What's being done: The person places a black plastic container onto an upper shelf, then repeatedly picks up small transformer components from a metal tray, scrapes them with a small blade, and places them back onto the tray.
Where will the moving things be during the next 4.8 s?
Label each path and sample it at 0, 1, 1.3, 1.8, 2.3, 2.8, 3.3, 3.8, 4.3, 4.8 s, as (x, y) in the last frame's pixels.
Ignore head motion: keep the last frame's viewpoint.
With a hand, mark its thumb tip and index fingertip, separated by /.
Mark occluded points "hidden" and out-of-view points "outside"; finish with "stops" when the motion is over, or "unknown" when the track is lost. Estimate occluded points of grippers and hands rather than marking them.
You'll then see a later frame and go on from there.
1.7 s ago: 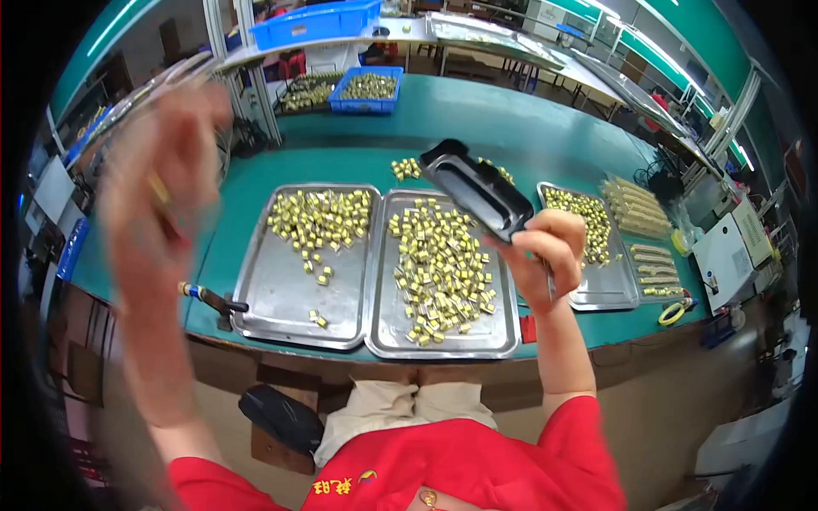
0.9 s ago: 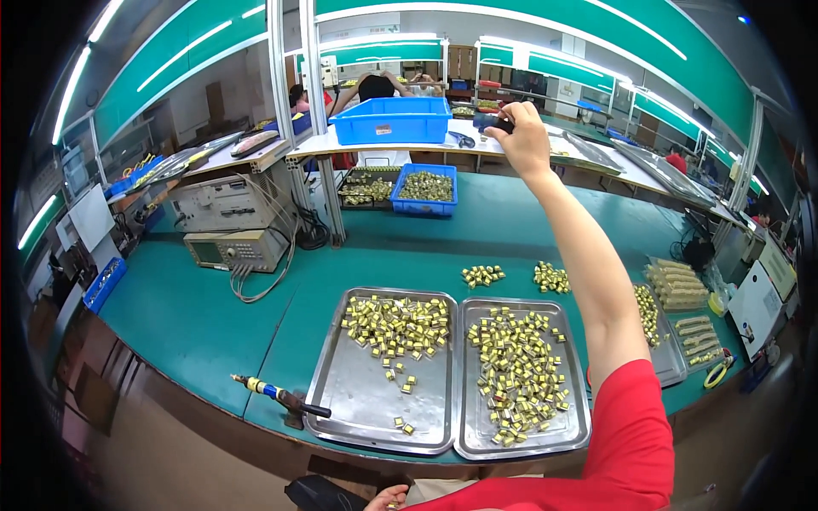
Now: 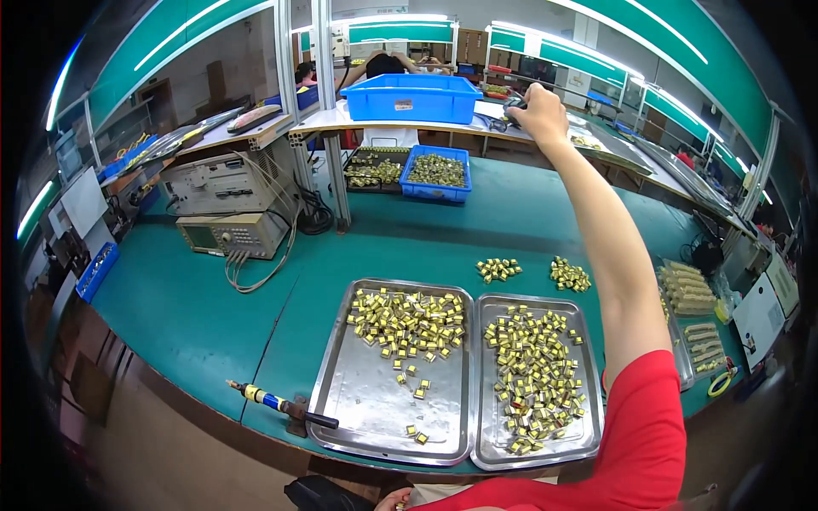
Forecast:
black plastic container: (515, 110) (515, 120) (529, 123) (529, 123) (529, 123) hidden hidden hidden hidden hidden
small dark scraping blade: hidden hidden hidden (625, 458) (566, 463) (571, 480) (557, 480) (559, 480) (555, 477) (548, 476)
small yellow transformer: hidden hidden hidden hidden hidden hidden (471, 462) (494, 472) (503, 480) (517, 477)
small yellow transformer: hidden hidden hidden hidden (485, 497) (503, 501) (473, 482) (479, 485) (486, 489) (488, 487)
left hand: (398, 497)/(408, 488) (410, 485)/(422, 485) (450, 494)/(461, 497) (493, 491)/(505, 486) (501, 477)/(511, 483) (514, 483)/(527, 481) (459, 459)/(488, 451) (489, 475)/(496, 457) (501, 485)/(502, 469) (512, 485)/(516, 469)
right hand: (510, 110)/(529, 98) (539, 135)/(533, 127) (602, 353)/(586, 348) (605, 467)/(596, 466) (545, 472)/(535, 471) (551, 479)/(543, 476) (536, 482)/(527, 481) (537, 483)/(528, 481) (522, 488)/(521, 473) (523, 485)/(520, 469)

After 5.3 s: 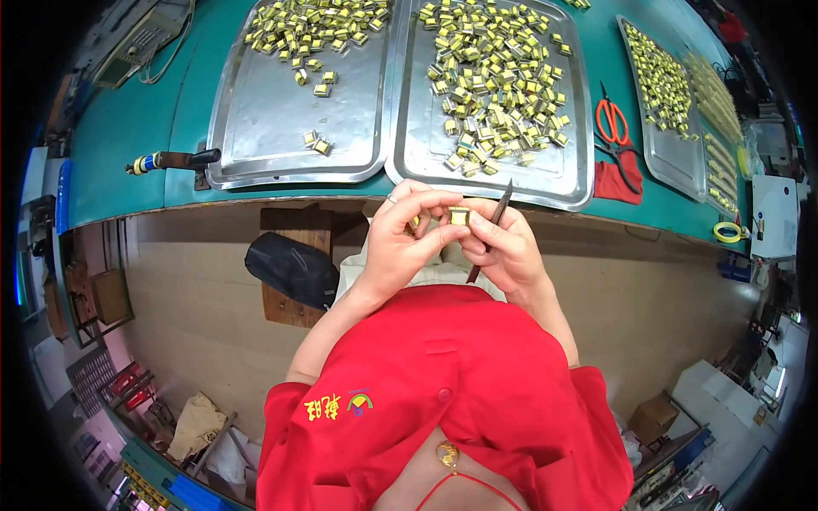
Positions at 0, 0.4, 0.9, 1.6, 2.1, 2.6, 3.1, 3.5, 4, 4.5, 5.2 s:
small dark scraping blade: (493, 224) (523, 207) (525, 211) (527, 218) (527, 218) (525, 223) (520, 224) (521, 235) (534, 224) (529, 185) (485, 216)
small yellow transformer: (459, 217) (446, 207) (447, 203) (439, 216) (439, 216) (441, 219) (444, 221) (442, 223) hidden hidden hidden
small yellow transformer: (414, 224) (406, 223) (410, 218) (426, 226) (425, 226) (429, 225) (433, 224) (430, 226) hidden hidden hidden
small yellow transformer: (470, 167) (470, 167) (500, 166) (477, 214) (477, 212) (470, 213) (469, 215) (467, 219) (423, 158) (377, 114) (461, 208)
left hand: (458, 231)/(457, 198) (448, 222)/(442, 190) (449, 218)/(441, 180) (467, 231)/(468, 203) (466, 227)/(468, 200) (457, 211)/(475, 196) (467, 229)/(473, 197) (467, 237)/(474, 205) (426, 176)/(428, 150) (378, 128)/(377, 103) (452, 223)/(460, 195)
right hand: (477, 218)/(454, 207) (488, 204)/(482, 193) (502, 173)/(509, 159) (487, 222)/(482, 197) (482, 230)/(486, 200) (476, 230)/(483, 200) (476, 229)/(481, 203) (478, 231)/(478, 216) (496, 215)/(500, 204) (524, 199)/(518, 183) (468, 224)/(495, 217)

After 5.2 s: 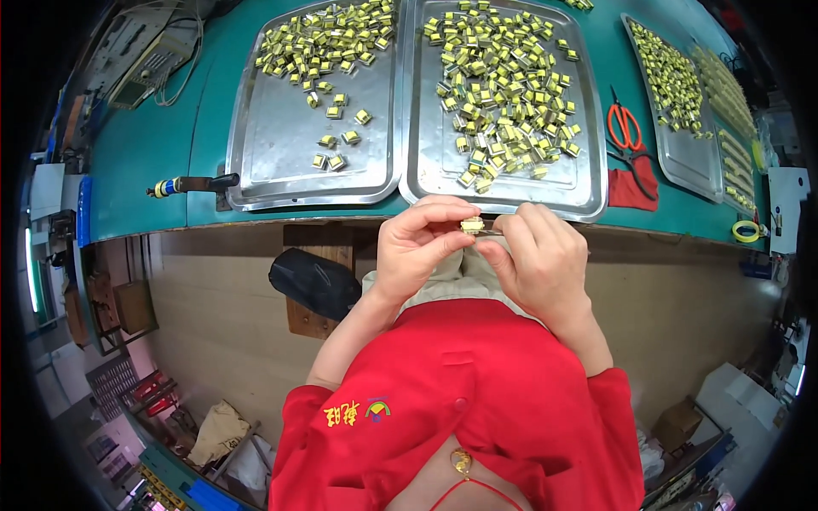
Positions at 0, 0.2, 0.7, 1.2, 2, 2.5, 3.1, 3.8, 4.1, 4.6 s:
small dark scraping blade: (496, 233) (493, 230) (491, 237) (492, 239) (492, 240) (496, 235) (507, 237) (495, 237) (493, 236) (522, 236)
small yellow transformer: (472, 226) (474, 228) (474, 233) (475, 234) (475, 235) (476, 233) (462, 218) (469, 225) (469, 228) (456, 217)
left hand: (466, 240)/(471, 213) (466, 240)/(470, 215) (463, 243)/(469, 219) (465, 245)/(473, 221) (464, 244)/(473, 221) (468, 246)/(476, 221) (445, 222)/(464, 195) (453, 231)/(469, 204) (456, 231)/(472, 205) (434, 205)/(474, 201)
right hand: (479, 242)/(506, 233) (473, 245)/(505, 232) (473, 244)/(507, 240) (470, 248)/(506, 245) (474, 247)/(508, 244) (473, 254)/(513, 241) (490, 243)/(522, 241) (469, 244)/(511, 242) (470, 244)/(512, 245) (499, 238)/(520, 245)

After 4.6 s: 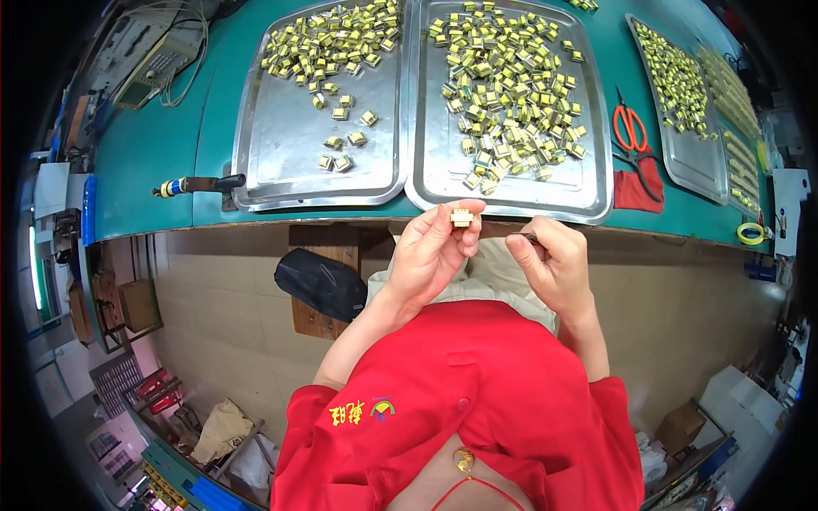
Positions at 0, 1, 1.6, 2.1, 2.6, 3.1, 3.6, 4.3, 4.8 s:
small dark scraping blade: (528, 238) hidden hidden hidden hidden hidden (598, 180) (540, 244) (546, 248)
small yellow transformer: (461, 218) (516, 221) hidden hidden hidden hidden hidden hidden hidden
small yellow transformer: hidden hidden (458, 200) (451, 201) (453, 204) (458, 205) (486, 208) (491, 243) (494, 235)
left hand: (440, 207)/(479, 202) (498, 236)/(504, 203) (456, 211)/(457, 190) (449, 205)/(444, 184) (449, 213)/(450, 198) (454, 220)/(455, 197) (477, 225)/(480, 198) (484, 257)/(487, 233) (485, 252)/(484, 221)
right hand: (505, 239)/(526, 246) (512, 224)/(527, 217) (630, 44)/(636, 42) unknown

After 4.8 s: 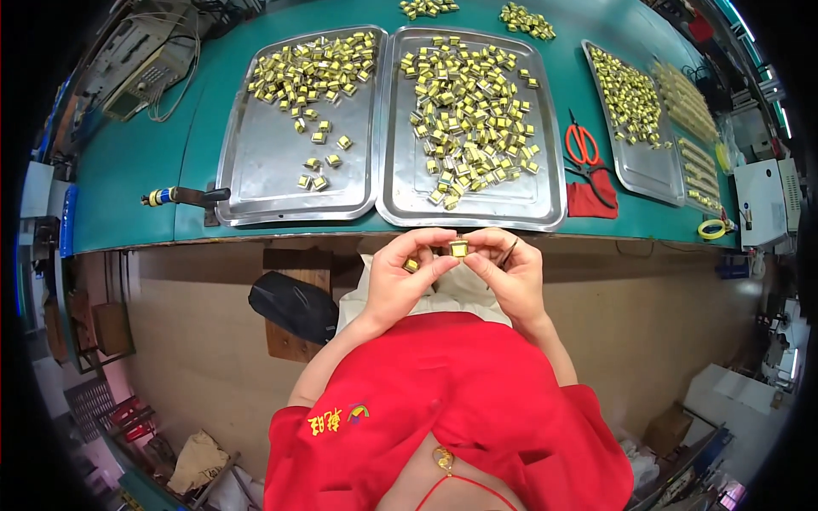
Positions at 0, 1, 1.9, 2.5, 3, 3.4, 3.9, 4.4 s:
small dark scraping blade: (506, 257) (507, 263) (511, 258) (507, 255) (521, 248) (513, 248) (488, 248) (491, 255)
left hand: (451, 263)/(449, 235) (442, 248)/(455, 230) (454, 258)/(468, 243) (444, 247)/(466, 240) (323, 167)/(343, 150) (270, 137)/(273, 124) (351, 177)/(361, 143) (222, 415)/(220, 397)
right hand: (468, 259)/(468, 238) (465, 260)/(471, 229) (471, 264)/(470, 248) (466, 264)/(469, 237) (488, 251)/(489, 230) (484, 252)/(483, 235) (459, 251)/(458, 239) (463, 257)/(461, 244)

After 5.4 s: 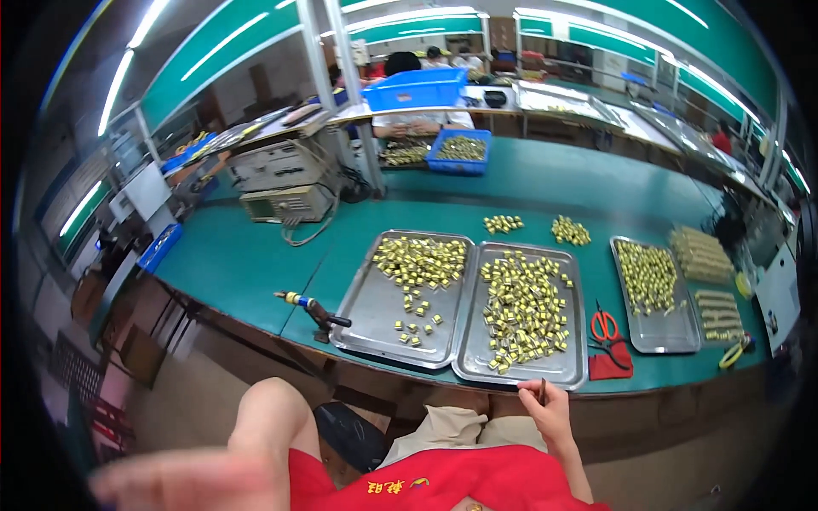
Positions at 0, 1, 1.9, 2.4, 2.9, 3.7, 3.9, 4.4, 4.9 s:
small dark scraping blade: (542, 391) hidden (527, 448) (520, 454) (509, 446) (521, 446) (528, 441) (514, 442) (521, 442)
right hand: (519, 394)/(518, 388) (529, 421)/(527, 417) (507, 447)/(507, 443) (501, 451)/(500, 446) (492, 441)/(493, 436) (502, 445)/(501, 442) (508, 440)/(508, 437) (500, 440)/(500, 438) (508, 440)/(507, 440)

